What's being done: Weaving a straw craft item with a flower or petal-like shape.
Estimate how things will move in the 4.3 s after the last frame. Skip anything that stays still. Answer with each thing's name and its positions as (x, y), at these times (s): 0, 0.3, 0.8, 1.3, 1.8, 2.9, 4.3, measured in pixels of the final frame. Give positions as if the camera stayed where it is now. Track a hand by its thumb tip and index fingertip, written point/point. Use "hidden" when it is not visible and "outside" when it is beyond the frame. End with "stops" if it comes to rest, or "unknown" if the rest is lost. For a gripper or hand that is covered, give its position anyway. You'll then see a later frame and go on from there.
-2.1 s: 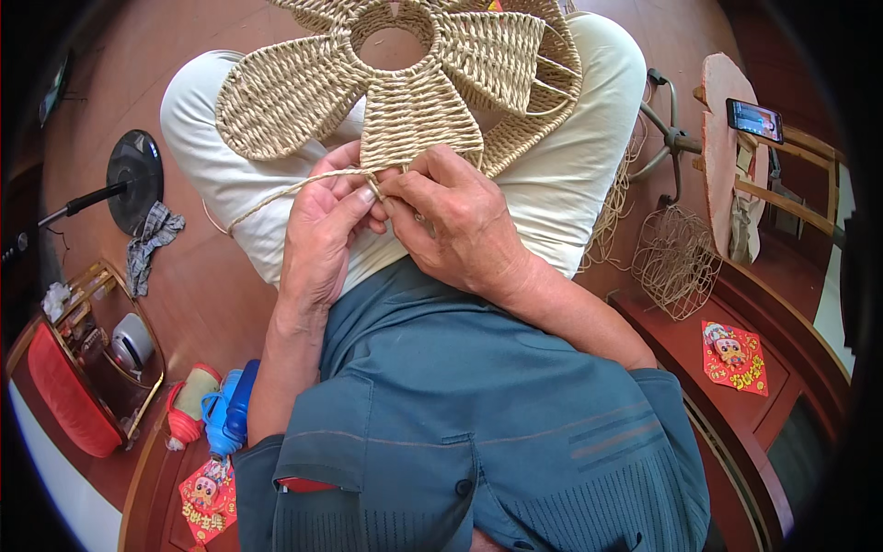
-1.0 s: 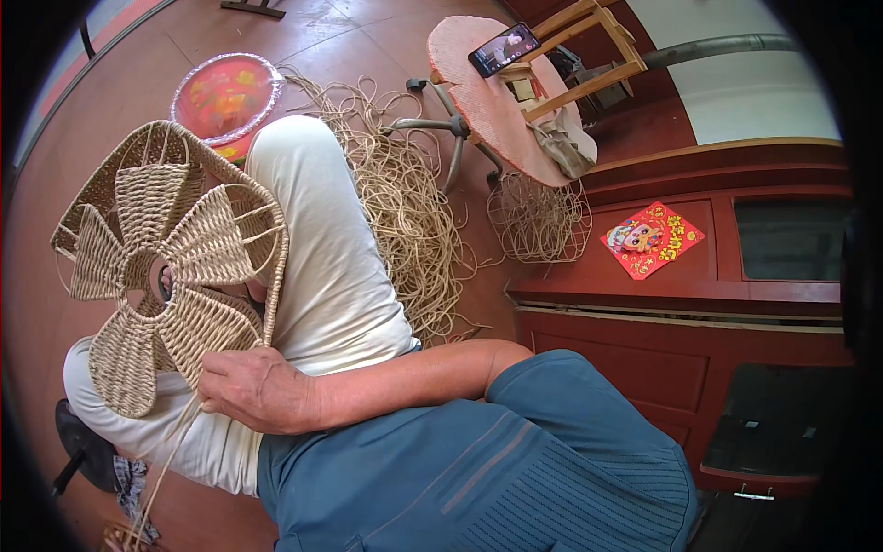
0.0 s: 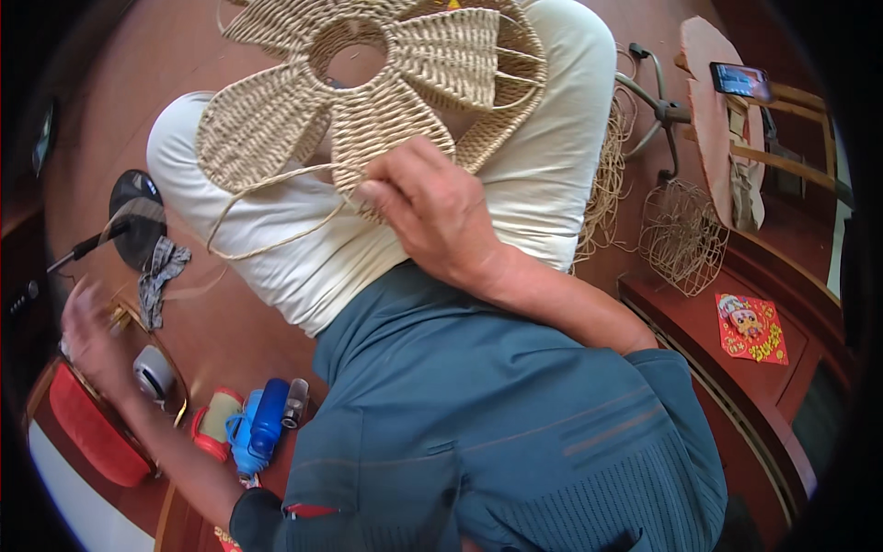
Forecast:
woven straw basket with flower petals: (370, 76) (359, 78) (364, 78) (362, 73) (363, 75) (358, 62) (366, 64)
long twisted straw cord: (228, 248) (288, 238) (250, 183) (256, 179) (277, 207) (274, 236) (302, 251)
left hand: (86, 300)/(85, 282) (311, 250)/(312, 226) (320, 251)/(319, 223) (359, 220)/(362, 196) (382, 229)/(372, 193) (361, 231)/(344, 197) (421, 175)/(437, 150)
right hand: (368, 189)/(378, 181) (367, 187)/(378, 178) (374, 174)/(388, 168) (374, 173)/(387, 165) (405, 178)/(408, 170) (376, 194)/(384, 187) (452, 155)/(438, 129)

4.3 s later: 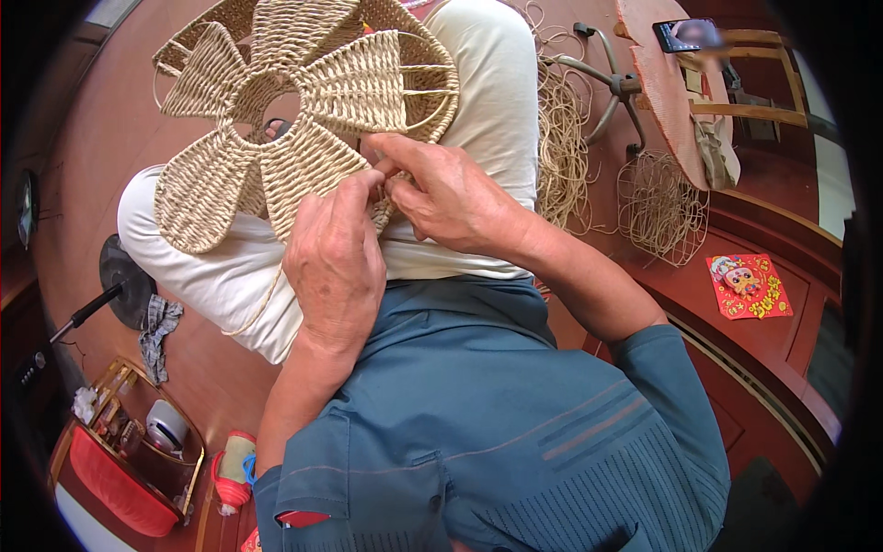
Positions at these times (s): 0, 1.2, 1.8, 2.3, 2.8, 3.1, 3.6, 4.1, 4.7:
long twisted straw cord: (269, 297) (264, 266) (585, 143) (583, 166) (457, 189) (408, 204) (473, 168) (477, 166) (479, 182)
left hand: (367, 206)/(377, 180) (390, 209)/(389, 176) (424, 187)/(411, 186) (381, 196)/(371, 194) (362, 201)/(354, 205) (358, 206)/(357, 195) (368, 218)/(364, 197) (375, 219)/(370, 207) (372, 221)/(365, 207)
right hand: (394, 182)/(379, 157) (466, 162)/(444, 141) (710, 137)/(714, 140) (756, 177)/(754, 178) (536, 192)/(517, 182) (415, 225)/(393, 192) (395, 189)/(359, 131) (389, 190)/(350, 163) (395, 201)/(393, 155)

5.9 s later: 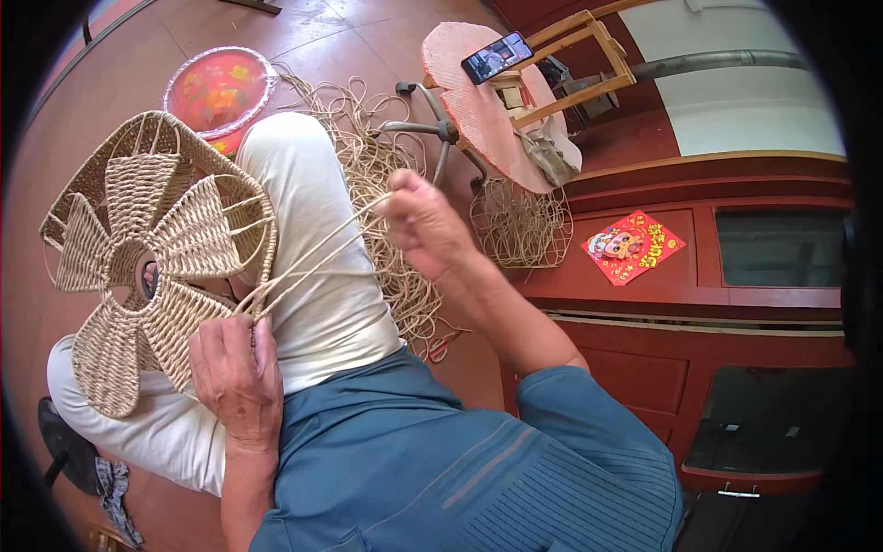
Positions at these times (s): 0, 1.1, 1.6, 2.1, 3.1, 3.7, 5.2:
long twisted straw cord: (324, 248) (369, 241) (391, 240) (419, 249) (399, 237) (285, 319) (303, 267)
left hand: (258, 324)/(248, 329) (262, 321)/(249, 331) (263, 320)/(249, 330) (266, 322)/(253, 331) (261, 322)/(250, 332) (261, 324)/(256, 323) (215, 353)/(209, 353)
right hand: (373, 209)/(386, 187) (480, 166)/(485, 170) (519, 173)/(522, 178) (562, 193)/(567, 197) (516, 197)/(523, 189) (304, 315)/(298, 307) (257, 363)/(238, 341)

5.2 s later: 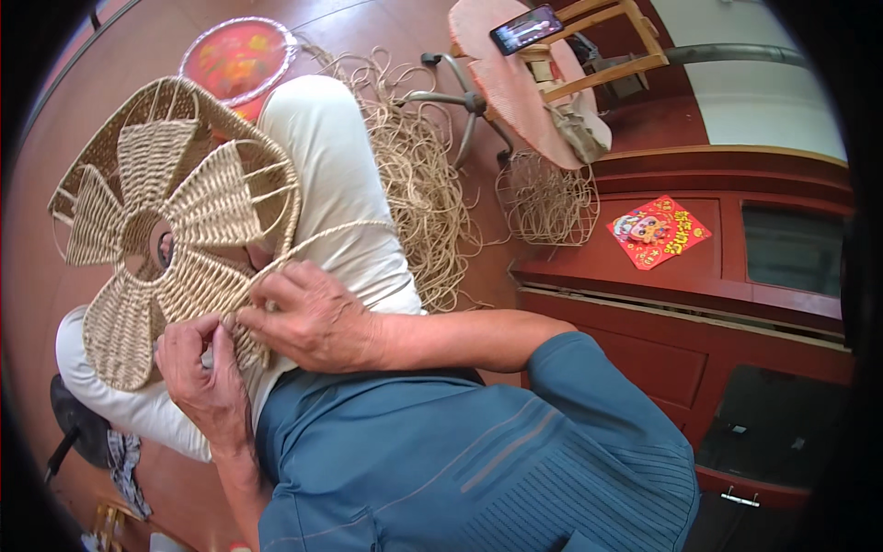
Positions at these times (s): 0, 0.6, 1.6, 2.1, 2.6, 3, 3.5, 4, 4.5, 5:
long twisted straw cord: (315, 237) (311, 236) (327, 238) (329, 236) (333, 249) (333, 250) (327, 260) (195, 383) (163, 435) (159, 443)
left hand: (223, 327)/(215, 327) (191, 352)/(186, 344) (229, 333)/(212, 307) (224, 333)/(204, 305) (211, 351)/(193, 327) (210, 359)/(202, 331) (195, 370)/(196, 344) (171, 422)/(160, 388) (121, 490)/(114, 476) (115, 527)/(113, 525)
right hand: (265, 336)/(246, 314) (264, 325)/(255, 313) (258, 329)/(259, 318) (258, 328)/(259, 318) (251, 348)/(248, 339) (246, 355)/(241, 345) (237, 366)/(234, 354) (237, 364)/(223, 356) (214, 382)/(220, 372) (215, 359)/(222, 349)

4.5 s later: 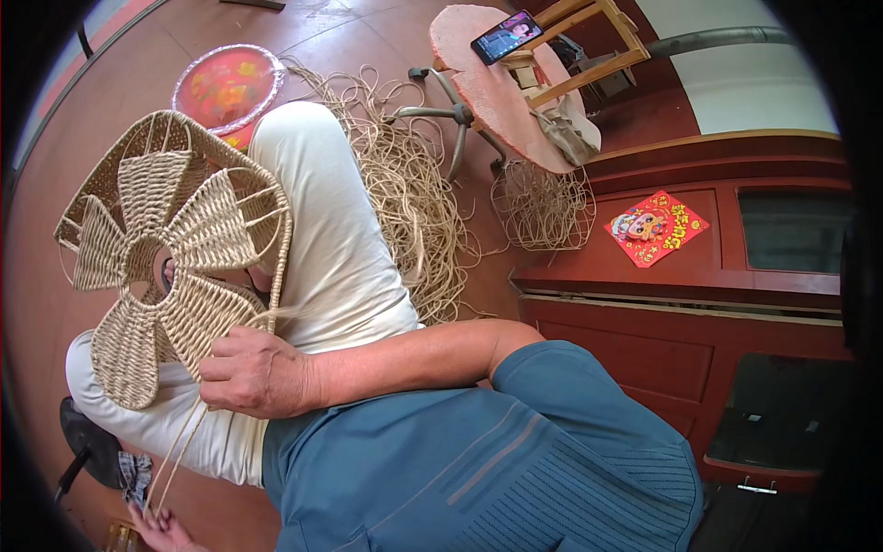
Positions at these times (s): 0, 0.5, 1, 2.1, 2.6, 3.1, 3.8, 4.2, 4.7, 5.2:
woven straw basket with flower petals: (172, 258) (176, 257) (173, 280) (180, 249) (172, 250) (175, 251) (178, 262) (173, 274) stops
long twisted straw cord: (174, 455) (170, 463) (178, 409) (193, 412) (184, 422) (170, 427) (172, 467) (155, 378) (144, 394) (173, 402)
left hand: (132, 508)/(125, 494) (126, 543)/(124, 542) (224, 376)/(222, 364) (218, 381)/(198, 352) (199, 403)/(194, 383) (124, 471)/(113, 451) unknown
right hand: (220, 404)/(226, 395) (221, 383)/(226, 373) (228, 352)/(232, 345) (231, 372)/(228, 362) (230, 378)/(230, 364) (225, 403)/(226, 388) (223, 380)/(223, 372) (228, 352)/(229, 341) (228, 343)/(233, 334) (243, 346)/(242, 337)

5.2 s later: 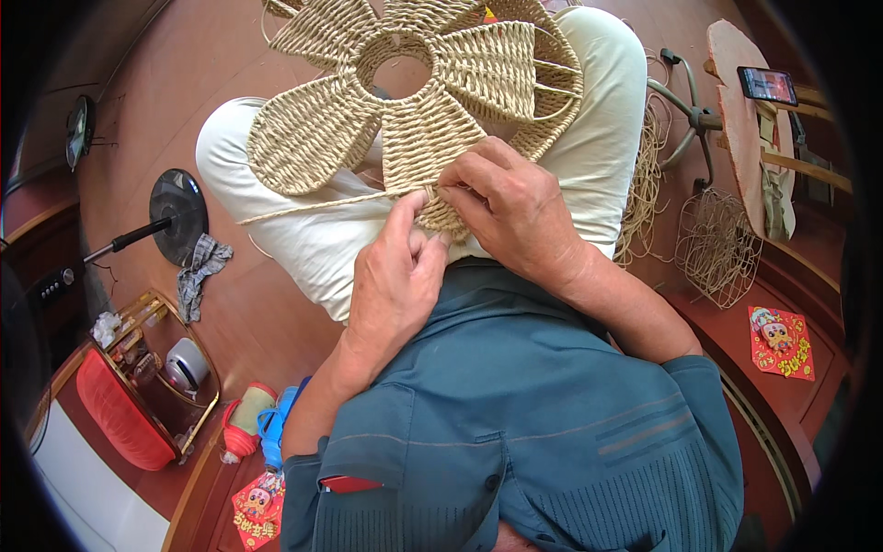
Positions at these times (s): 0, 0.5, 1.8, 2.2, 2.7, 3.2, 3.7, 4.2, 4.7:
woven straw basket with flower petals: (413, 83) (415, 73) (433, 68) (422, 80) (417, 67) (420, 66) (424, 79) (414, 87) (426, 68)
long twisted straw cord: (324, 206) (324, 208) (399, 215) (366, 237) (357, 226) (365, 222) (512, 162) (544, 153) (614, 137)
left hand: (440, 238)/(423, 197) (439, 237)/(423, 197) (424, 233)/(438, 212) (455, 197)/(457, 177) (456, 198)/(470, 174) (460, 182)/(469, 166) (413, 186)/(409, 163) (444, 198)/(457, 177) (512, 171)/(509, 164)
right hand: (450, 188)/(454, 179) (444, 199)/(449, 196) (510, 168)/(504, 150) (518, 164)/(519, 143) (493, 163)/(475, 125) (489, 159)/(469, 131) (553, 155)/(523, 115) (615, 124)/(595, 108) (738, 114)/(746, 130)

